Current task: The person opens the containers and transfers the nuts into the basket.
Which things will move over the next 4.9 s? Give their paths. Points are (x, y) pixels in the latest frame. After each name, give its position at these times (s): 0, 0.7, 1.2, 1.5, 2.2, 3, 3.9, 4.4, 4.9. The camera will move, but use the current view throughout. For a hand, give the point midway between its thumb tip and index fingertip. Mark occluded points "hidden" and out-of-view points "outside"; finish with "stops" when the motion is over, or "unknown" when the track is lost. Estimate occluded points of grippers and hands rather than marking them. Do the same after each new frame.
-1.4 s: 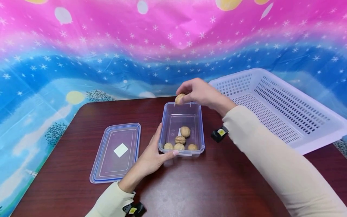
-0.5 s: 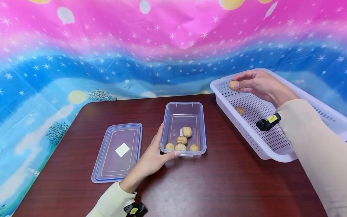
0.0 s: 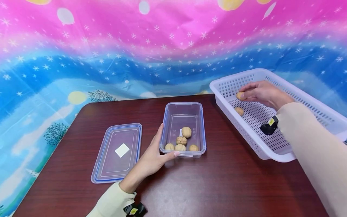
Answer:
walnut: (241, 96) (239, 103) stops
right hand: (240, 94) (240, 102) (244, 103) (243, 98) (218, 88) (194, 114) (182, 127) (180, 129) (178, 132)

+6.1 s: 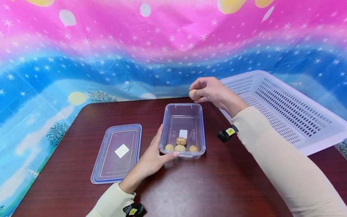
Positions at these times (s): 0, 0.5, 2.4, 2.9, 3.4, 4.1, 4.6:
walnut: (194, 94) (225, 86) (250, 110) stops
right hand: (192, 94) (223, 85) (251, 109) (254, 109) (257, 97) (217, 101) (195, 115)

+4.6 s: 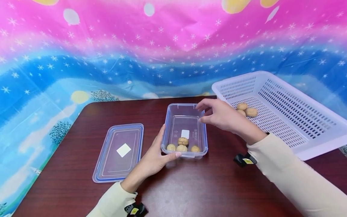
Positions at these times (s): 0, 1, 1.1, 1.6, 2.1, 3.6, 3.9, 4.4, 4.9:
walnut: (183, 142) (183, 142) (183, 142) (183, 142) (182, 141) (179, 129) (185, 125) (217, 116) (247, 98)
right hand: (198, 115) (182, 133) (180, 135) (178, 138) (177, 142) (177, 130) (184, 126) (214, 115) (248, 99)

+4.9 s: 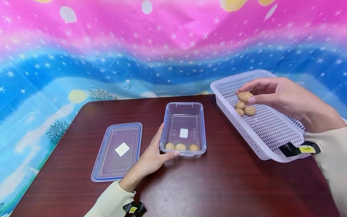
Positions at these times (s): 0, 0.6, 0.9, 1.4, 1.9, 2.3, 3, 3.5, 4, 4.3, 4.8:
walnut: (245, 96) (248, 107) (246, 113) (248, 118) (248, 119) stops
right hand: (246, 97) (249, 106) (247, 113) (249, 120) (248, 121) (248, 120) (250, 114) (245, 102) (232, 109) (221, 116) (201, 130)

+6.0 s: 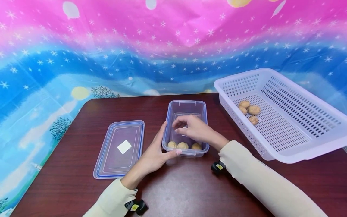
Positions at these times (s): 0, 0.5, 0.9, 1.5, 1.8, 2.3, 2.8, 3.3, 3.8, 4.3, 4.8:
walnut: (172, 145) (172, 145) (172, 145) (173, 144) (172, 145) (171, 143) (171, 143) (171, 143) (171, 141) (172, 137) (176, 130)
right hand: (176, 131) (173, 138) (174, 142) (174, 145) (173, 145) (173, 146) (172, 144) (172, 145) (172, 142) (171, 138) (176, 131)

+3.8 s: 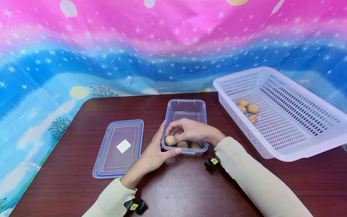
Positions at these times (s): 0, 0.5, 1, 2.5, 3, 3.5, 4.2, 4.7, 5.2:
walnut: (170, 140) (171, 136) (176, 129) (262, 89) (263, 92) (264, 100) (264, 108) (264, 110) (263, 112)
right hand: (171, 141) (170, 137) (175, 130) (264, 89) (265, 93) (265, 100) (266, 109) (267, 110) (271, 102)

